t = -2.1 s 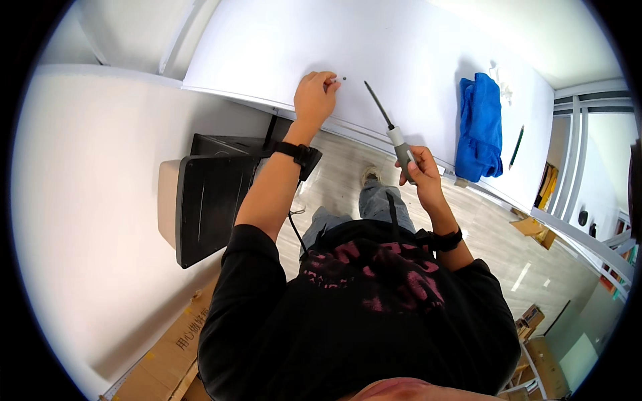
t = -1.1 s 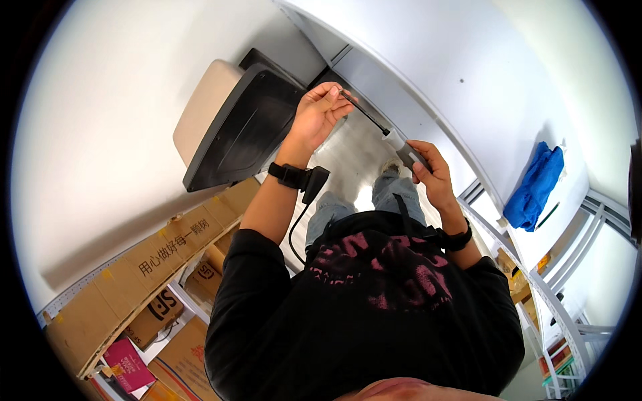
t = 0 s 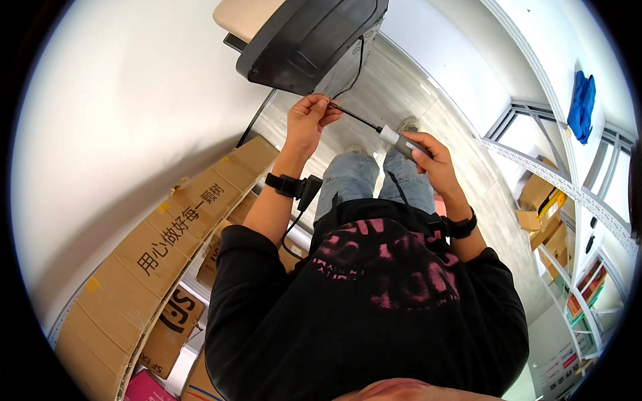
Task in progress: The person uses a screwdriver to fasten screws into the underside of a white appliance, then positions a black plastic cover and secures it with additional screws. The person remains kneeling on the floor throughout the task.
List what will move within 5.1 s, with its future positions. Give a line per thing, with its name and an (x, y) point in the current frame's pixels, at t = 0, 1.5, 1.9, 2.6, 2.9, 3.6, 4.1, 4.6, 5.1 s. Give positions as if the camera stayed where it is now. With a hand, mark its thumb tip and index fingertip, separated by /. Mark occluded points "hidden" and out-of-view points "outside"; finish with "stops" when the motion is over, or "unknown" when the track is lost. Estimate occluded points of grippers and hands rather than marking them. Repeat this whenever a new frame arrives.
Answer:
gray-handled screwdriver: (387, 134) (342, 117) (341, 117) (342, 114) (342, 114) (341, 115) (338, 120) (363, 125) (491, 105)
left hand: (321, 99)/(328, 98) (299, 95)/(290, 87) (301, 96)/(294, 88) (301, 95)/(294, 88) (301, 95)/(293, 87) (300, 93)/(292, 87) (300, 94)/(293, 85) (298, 95)/(286, 86) (357, 97)/(352, 87)
right hand: (414, 151)/(405, 138) (356, 131)/(362, 121) (361, 128)/(369, 121) (366, 124)/(368, 124) (362, 126)/(368, 122) (358, 128)/(367, 123) (353, 138)/(357, 138) (381, 141)/(382, 140) (497, 134)/(488, 122)

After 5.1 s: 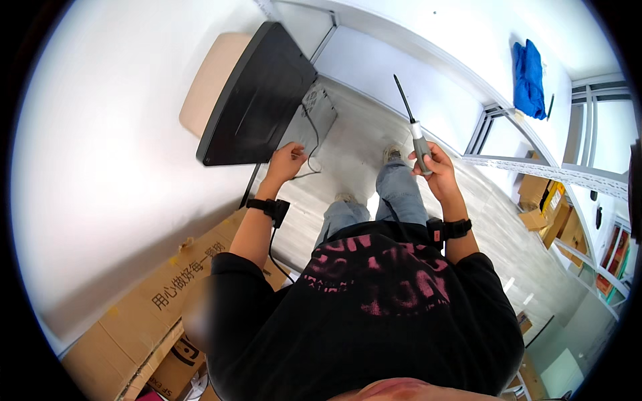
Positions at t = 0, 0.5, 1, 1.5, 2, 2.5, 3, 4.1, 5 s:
gray-handled screwdriver: (415, 129) (478, 72) (480, 65) (432, 45) (399, 55) (375, 87) (359, 91) (333, 89) (333, 81)
small dark screw: (434, 13) (434, 13) (410, 10) (382, 8) (348, 40) (331, 67) (319, 63) hidden hidden
left hand: (307, 156)/(302, 149) (419, 35)/(416, 27) (432, 17)/(430, 18) (372, 10)/(378, 12) (338, 47)/(342, 47) (330, 72)/(335, 73) (293, 59)/(292, 55) (287, 60)/(285, 60) (288, 60)/(289, 61)
right hand: (426, 154)/(418, 145) (487, 93)/(484, 86) (488, 84)/(487, 76) (450, 62)/(444, 47) (422, 68)/(413, 54) (395, 95)/(383, 86) (373, 103)/(368, 94) (345, 104)/(344, 92) (349, 91)/(356, 84)

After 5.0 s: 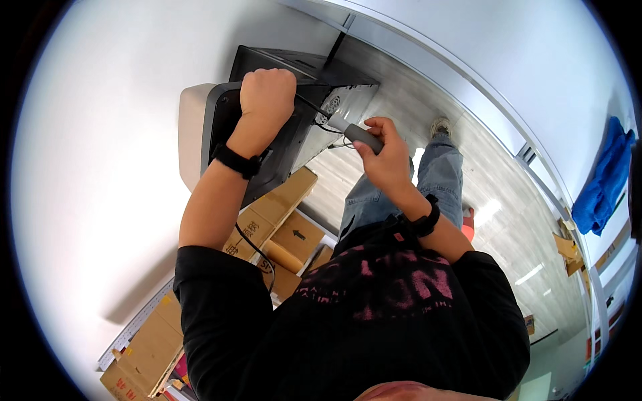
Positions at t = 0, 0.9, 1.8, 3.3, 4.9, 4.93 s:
gray-handled screwdriver: (337, 121) (334, 123) (333, 127) (354, 120) (356, 115) (356, 115)
left hand: (277, 90)/(278, 92) (278, 90)/(279, 90) (280, 90)/(281, 92) (309, 91)/(306, 91) stops
right hand: (358, 138)/(369, 124) (350, 140)/(360, 127) (349, 130)/(348, 134) (361, 136)/(368, 125) (359, 125)/(369, 124) (360, 124)/(367, 126)

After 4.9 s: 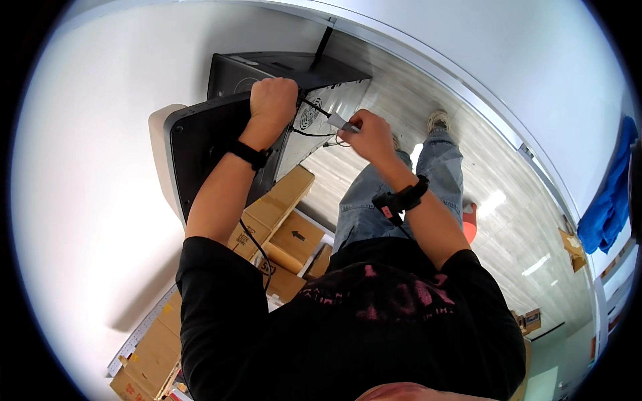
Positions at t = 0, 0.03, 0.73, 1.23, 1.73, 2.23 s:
gray-handled screwdriver: (335, 119) (336, 119) (369, 125) (386, 131) (338, 164) (318, 196)
left hand: (286, 97)/(283, 98) (286, 97)/(283, 98) (313, 98)/(312, 91) (332, 169)/(328, 164) (289, 171)/(288, 171) (281, 178)/(273, 179)
right hand: (338, 130)/(351, 128) (339, 129)/(349, 129) (377, 132)/(378, 133) (396, 148)/(399, 134) (349, 180)/(351, 168) (328, 209)/(331, 199)

